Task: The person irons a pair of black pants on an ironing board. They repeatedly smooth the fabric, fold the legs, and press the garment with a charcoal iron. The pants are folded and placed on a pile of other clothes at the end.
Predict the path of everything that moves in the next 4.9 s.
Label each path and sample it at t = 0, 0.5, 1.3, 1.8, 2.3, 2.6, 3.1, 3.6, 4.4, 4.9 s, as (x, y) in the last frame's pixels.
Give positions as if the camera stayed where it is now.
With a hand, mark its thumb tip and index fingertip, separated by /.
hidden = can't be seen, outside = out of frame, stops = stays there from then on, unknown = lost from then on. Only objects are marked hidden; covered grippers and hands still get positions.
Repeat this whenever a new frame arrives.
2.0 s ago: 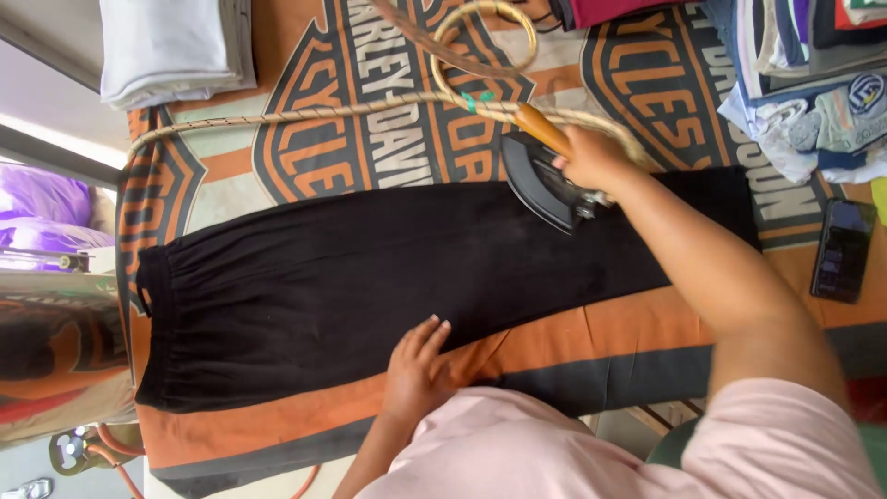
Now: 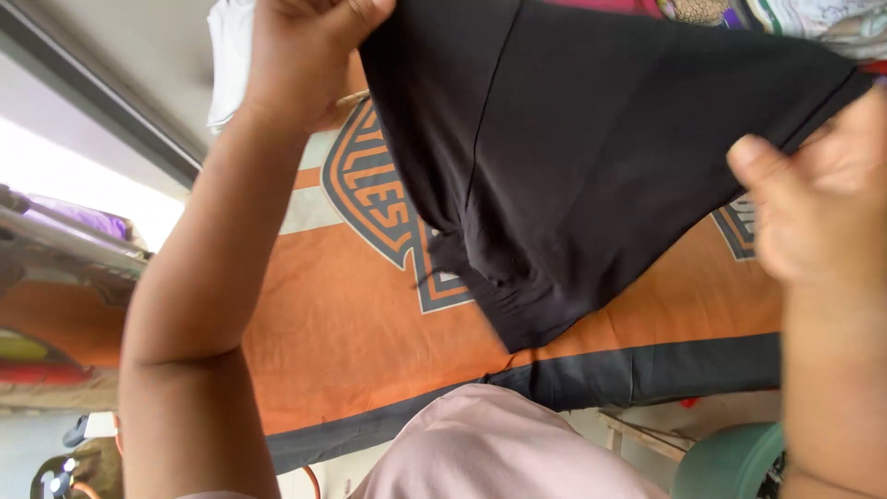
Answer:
black pants: (568, 146) (483, 153) (422, 78) (431, 240) (432, 238) (434, 254) (445, 264) (444, 260) (435, 264) (435, 264)
iron with wooden handle: hidden hidden (520, 129) (520, 129) (520, 129) (520, 129) (520, 129) (520, 129) (512, 130) (390, 243)
left hand: (398, 3)/outside (168, 5)/(65, 53) (247, 112)/(188, 151) (396, 384)/(393, 371) (393, 376)/(399, 369) (373, 377)/(374, 378) (360, 243)/(364, 246) (378, 240)/(354, 223) (379, 337)/(375, 342) (377, 348)/(374, 354)

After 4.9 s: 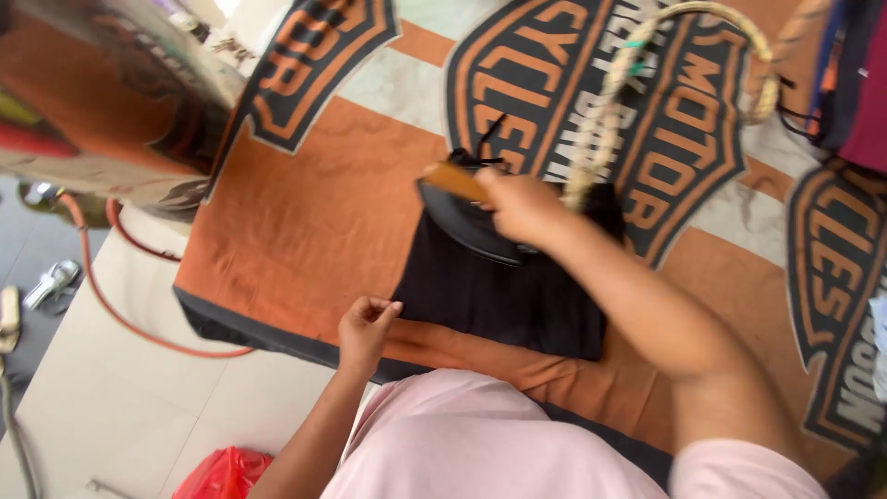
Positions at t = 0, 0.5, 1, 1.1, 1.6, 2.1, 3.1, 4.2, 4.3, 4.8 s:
black pants: (506, 274) (506, 274) (506, 274) (506, 274) (506, 274) (506, 274) (527, 270) outside outside outside
iron with wooden handle: (478, 215) (619, 242) (545, 289) (474, 303) (572, 308) (638, 123) (581, 81) stops
left hand: (398, 304)/(392, 307) (389, 302)/(383, 304) (372, 304)/(359, 293) (350, 303)/(335, 294) (297, 312)/(285, 306) (410, 234)/(401, 210) (489, 186)/(473, 157) outside/(840, 172) outside outside
right hand: (516, 208)/(501, 175) (646, 254)/(646, 224) (583, 300)/(568, 266) (510, 313)/(497, 293) (598, 324)/(594, 303) (661, 133)/(679, 117) (459, 332)/(453, 336) outside outside outside

